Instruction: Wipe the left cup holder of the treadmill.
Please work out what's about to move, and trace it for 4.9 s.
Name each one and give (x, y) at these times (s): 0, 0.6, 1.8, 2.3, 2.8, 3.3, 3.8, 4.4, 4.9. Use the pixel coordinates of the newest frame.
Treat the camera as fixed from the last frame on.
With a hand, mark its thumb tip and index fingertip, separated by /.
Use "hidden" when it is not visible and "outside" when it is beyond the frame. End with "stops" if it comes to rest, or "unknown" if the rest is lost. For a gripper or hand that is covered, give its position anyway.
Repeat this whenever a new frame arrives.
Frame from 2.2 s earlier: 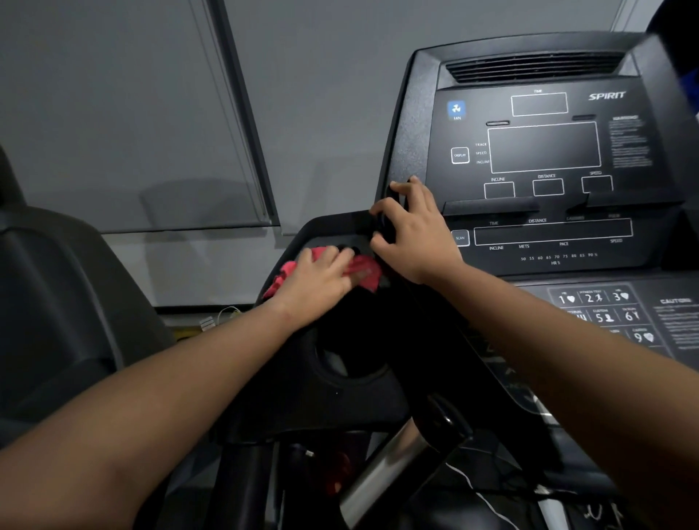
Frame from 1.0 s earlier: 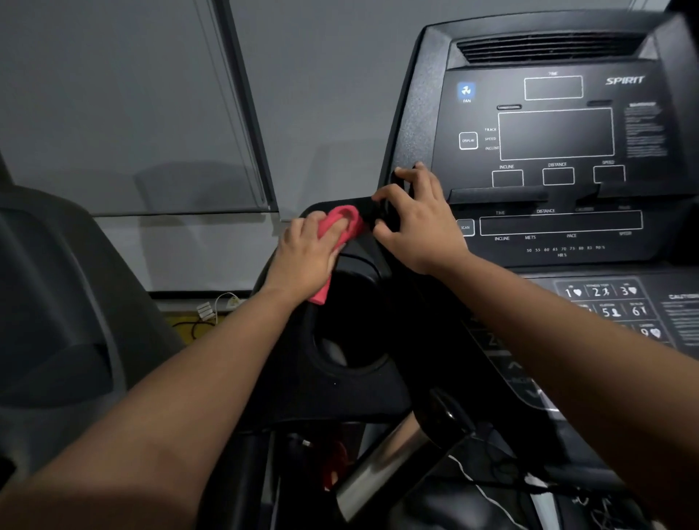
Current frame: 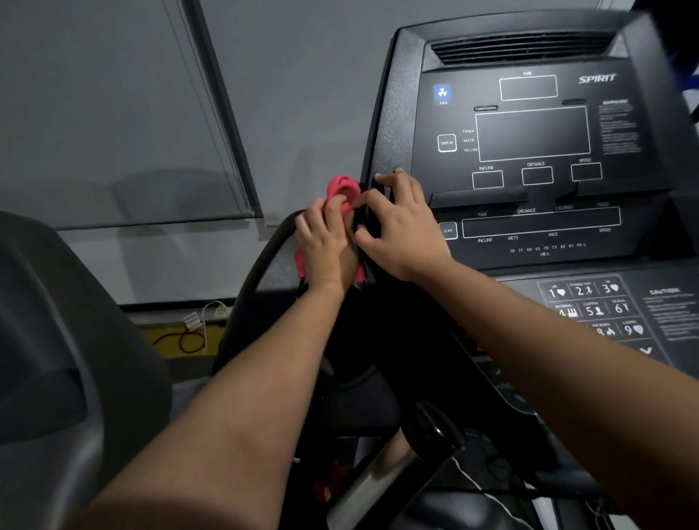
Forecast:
pink cleaning cloth: (337, 216) (303, 244) (318, 276) (292, 231) (307, 277) (244, 288) (284, 284) (284, 244) (281, 285)
left hand: (343, 217)/(338, 203) (330, 278)/(327, 253) (338, 302)/(353, 298) (282, 256)/(301, 231) (329, 293)/(354, 274) (231, 318)/(255, 289) (275, 304)/(304, 289) (274, 264)/(292, 244) (264, 308)/(286, 291)

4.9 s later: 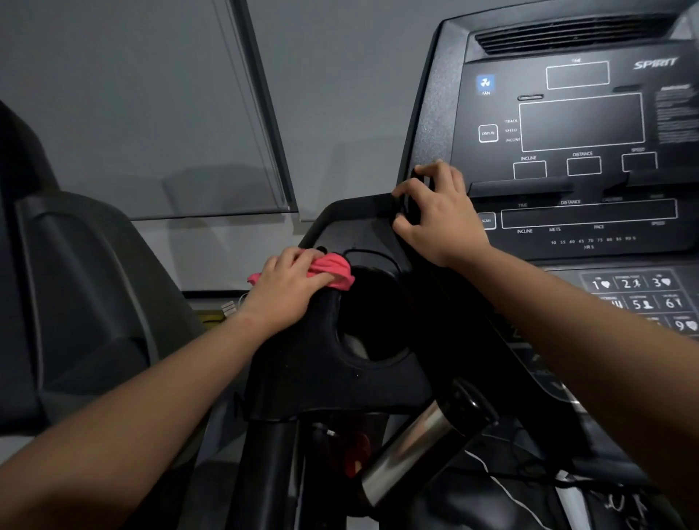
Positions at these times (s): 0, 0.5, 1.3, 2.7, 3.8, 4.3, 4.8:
pink cleaning cloth: (319, 270) (326, 218) (340, 259) (355, 239) (293, 238) (325, 260) (303, 304)
left hand: (303, 292)/(323, 276) (361, 212)/(350, 189) (339, 277)/(352, 274) (363, 259)/(366, 253) (305, 224)/(300, 225) (339, 272)/(345, 259) (343, 298)/(332, 304)

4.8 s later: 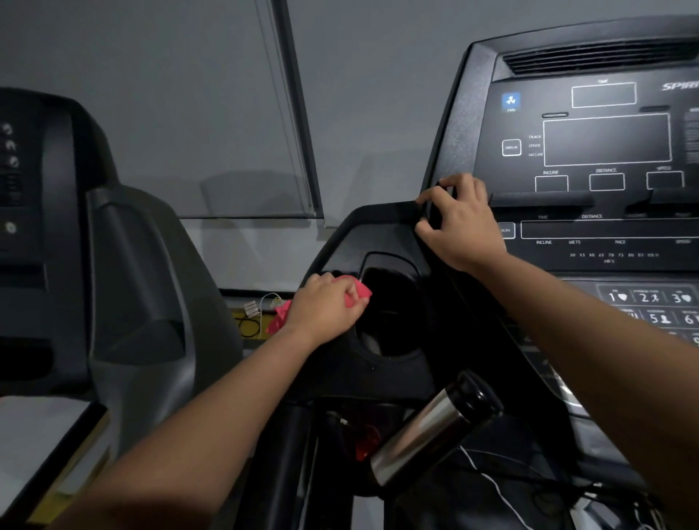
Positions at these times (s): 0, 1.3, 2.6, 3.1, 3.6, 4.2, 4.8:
pink cleaning cloth: (325, 299) (312, 291) (309, 288) (287, 318) (296, 317) (301, 269) (319, 366)
left hand: (363, 296)/(352, 301) (369, 275)/(362, 259) (340, 284)/(326, 287) (299, 288)/(293, 302) (320, 304)/(308, 300) (312, 264)/(301, 266) (357, 359)/(360, 356)

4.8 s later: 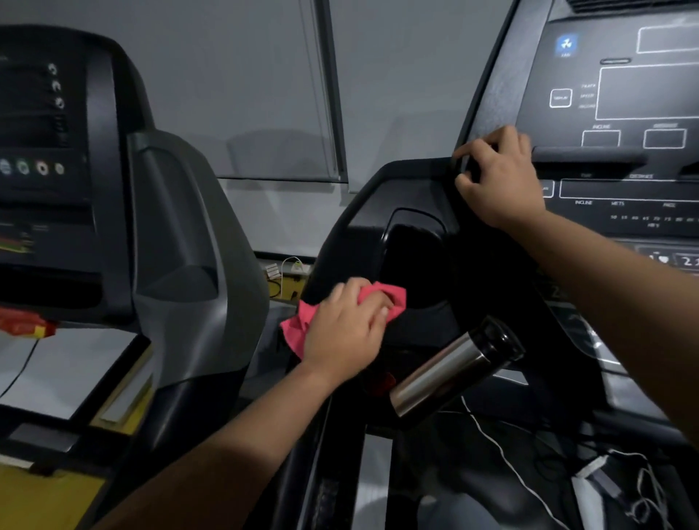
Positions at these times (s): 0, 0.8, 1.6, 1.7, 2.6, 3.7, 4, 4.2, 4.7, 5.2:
pink cleaning cloth: (344, 311) (368, 324) (399, 297) (423, 295) (417, 319) (386, 328) (451, 295) (453, 300) (451, 288) (451, 284)
left hand: (381, 307)/(383, 305) (409, 343)/(417, 331) (446, 345)/(465, 325) (472, 337)/(476, 322) (463, 341)/(484, 320) (393, 343)/(411, 325) (465, 308)/(462, 302) (455, 280)/(453, 278) (457, 272)/(446, 265) (458, 250)/(429, 241)

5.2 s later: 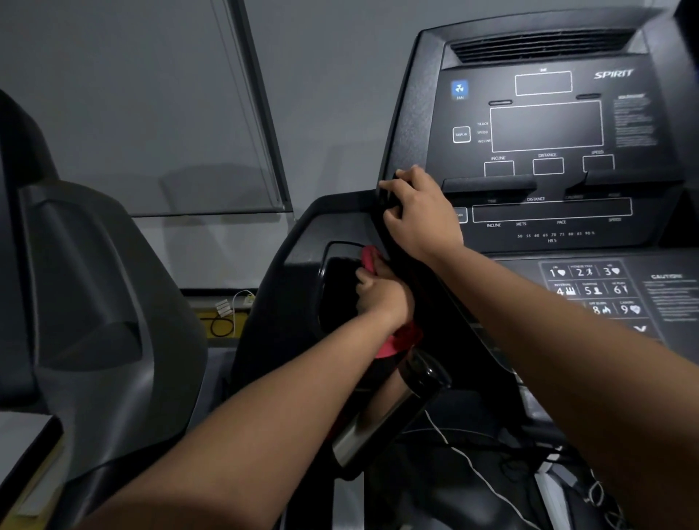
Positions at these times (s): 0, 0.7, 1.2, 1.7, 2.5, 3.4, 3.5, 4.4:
pink cleaning cloth: (391, 311) (325, 353) (301, 286) (297, 319) (370, 337) (300, 313) (306, 328) (316, 357)
left hand: (393, 278)/(365, 271) (343, 351)/(354, 328) (322, 273)/(319, 240) (317, 291)/(315, 260) (411, 340)/(411, 327) (317, 285)/(324, 263) (337, 300)/(343, 300) (354, 336)/(340, 336)

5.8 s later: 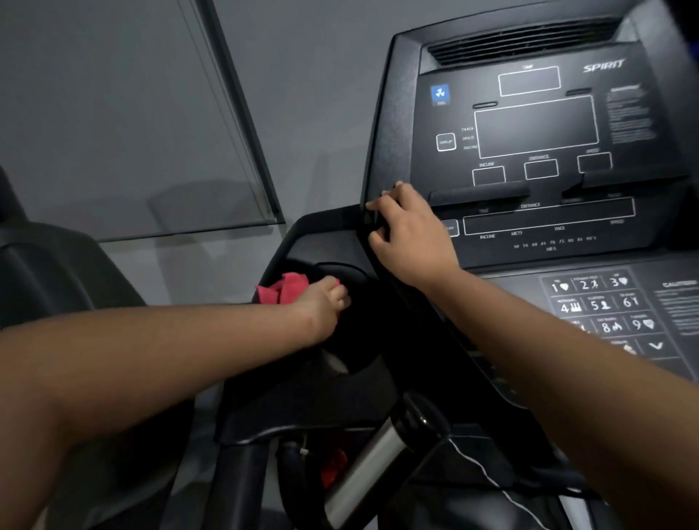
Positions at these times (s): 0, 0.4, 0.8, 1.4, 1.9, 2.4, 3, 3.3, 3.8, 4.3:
pink cleaning cloth: (286, 291) (290, 290) (294, 290) (325, 313) (332, 329) (339, 341) (331, 313) (341, 320) (358, 331) (318, 301)

